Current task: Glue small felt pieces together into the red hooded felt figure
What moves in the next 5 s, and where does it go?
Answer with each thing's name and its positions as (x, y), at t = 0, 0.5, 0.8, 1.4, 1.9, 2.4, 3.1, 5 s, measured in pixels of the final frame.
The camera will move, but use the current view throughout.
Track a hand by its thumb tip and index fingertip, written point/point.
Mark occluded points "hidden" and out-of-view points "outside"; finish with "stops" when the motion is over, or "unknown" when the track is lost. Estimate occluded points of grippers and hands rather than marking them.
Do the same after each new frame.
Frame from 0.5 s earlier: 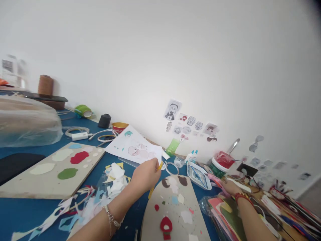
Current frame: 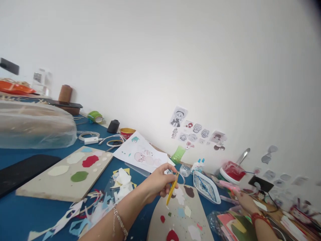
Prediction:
yellow tweezers: (172, 189) (173, 178) (177, 170) (177, 176) (172, 175) (174, 195) stops
pink hot glue gun: hidden (253, 173) (234, 181) (235, 201) (229, 202) (216, 214) (208, 221) (202, 223)
left hand: (180, 175)/(175, 173) (180, 169)/(184, 171) (187, 180)/(187, 171) (186, 174)/(190, 175) (185, 174)/(182, 176) (180, 206)/(178, 211) (178, 207)/(177, 212) (178, 208)/(175, 213)

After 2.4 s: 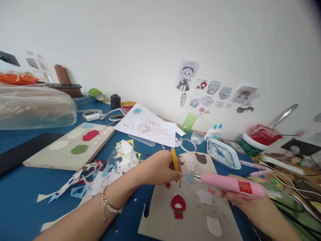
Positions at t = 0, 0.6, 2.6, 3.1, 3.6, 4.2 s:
pink hot glue gun: (232, 186) (220, 191) (213, 193) (216, 194) (216, 193) (219, 194)
right hand: (223, 187)/(224, 194) (214, 196)/(212, 193) (210, 199)/(208, 196) (211, 201)/(209, 199) (212, 199)/(209, 196) (214, 203)/(211, 195)

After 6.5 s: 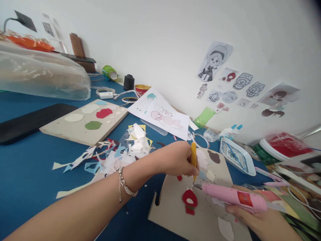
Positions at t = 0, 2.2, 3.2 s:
right hand: (227, 210)/(222, 208) (226, 202)/(224, 205) (226, 199)/(229, 209)

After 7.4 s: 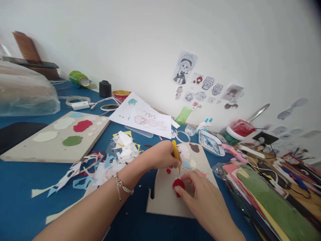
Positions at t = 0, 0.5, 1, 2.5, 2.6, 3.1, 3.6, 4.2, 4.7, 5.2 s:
red hooded felt figure: (179, 186) (186, 187) (201, 159) (198, 173) (198, 173) (198, 175) (198, 175) (206, 165) (218, 165) (219, 166)
yellow tweezers: (177, 155) (177, 155) (177, 152) (185, 154) (185, 154) (186, 155) (186, 155) (183, 143) (187, 149) (189, 152)
left hand: (178, 166)/(180, 167) (179, 165)/(181, 166) (182, 161)/(184, 164) (197, 167)/(201, 169) (198, 167)/(201, 169) (198, 165)/(202, 168) (197, 166)/(203, 168) (198, 146)/(196, 150) (196, 147)/(196, 154) (198, 151)/(197, 158)
right hand: (180, 187)/(182, 184) (184, 184)/(190, 189) (202, 156)/(202, 157) (198, 168)/(194, 172) (198, 168)/(194, 172) (198, 169)/(193, 173) (197, 170)/(193, 174) (208, 165)/(205, 165) (214, 172)/(212, 167) (215, 172)/(213, 169)

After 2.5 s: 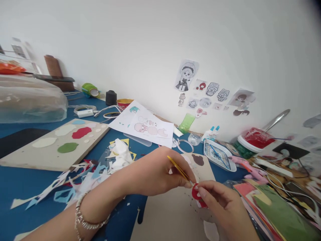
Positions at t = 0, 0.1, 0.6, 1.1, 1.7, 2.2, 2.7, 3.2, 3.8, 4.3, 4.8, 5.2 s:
red hooded felt figure: (198, 195) (198, 195) (198, 196) (198, 196) (207, 185) (222, 186) (223, 187) (223, 188) (223, 187) (224, 188) (225, 186) (218, 176)
yellow tweezers: (179, 169) (179, 169) (180, 170) (180, 170) (178, 154) (183, 163) (184, 166) (184, 166) (185, 167) (185, 167) (185, 163) (183, 159)
left hand: (193, 188)/(198, 190) (193, 188)/(198, 191) (193, 185)/(199, 189) (193, 186)/(200, 189) (195, 160)/(193, 164) (194, 161)/(193, 170) (196, 165)/(194, 174) (195, 166)/(194, 174) (196, 166)/(194, 175) (197, 167)/(195, 174) (201, 161)/(196, 170) (206, 161)/(197, 165)
right hand: (198, 187)/(194, 192) (198, 188)/(194, 192) (198, 188)/(193, 193) (197, 189)/(193, 194) (210, 184)/(206, 185) (218, 195)/(214, 188) (219, 195)/(216, 191) (219, 195)/(215, 192) (221, 194)/(216, 192) (219, 196)/(214, 191) (232, 192)/(229, 184) (222, 177)/(222, 164)

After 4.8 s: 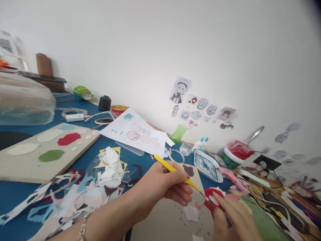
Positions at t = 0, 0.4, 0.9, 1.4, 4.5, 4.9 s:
red hooded felt figure: (214, 197) (207, 188) (207, 190) (205, 190) (208, 186) (207, 187)
left hand: (193, 173)/(188, 181) (197, 173)/(189, 176) (196, 174)/(188, 177) (195, 175)/(188, 176) (193, 172)/(184, 175) (194, 172)/(186, 174)
right hand: (220, 204)/(217, 195) (211, 189)/(211, 176) (207, 189)/(202, 187) (205, 190)/(201, 189) (207, 188)/(197, 187) (205, 188)/(196, 187)

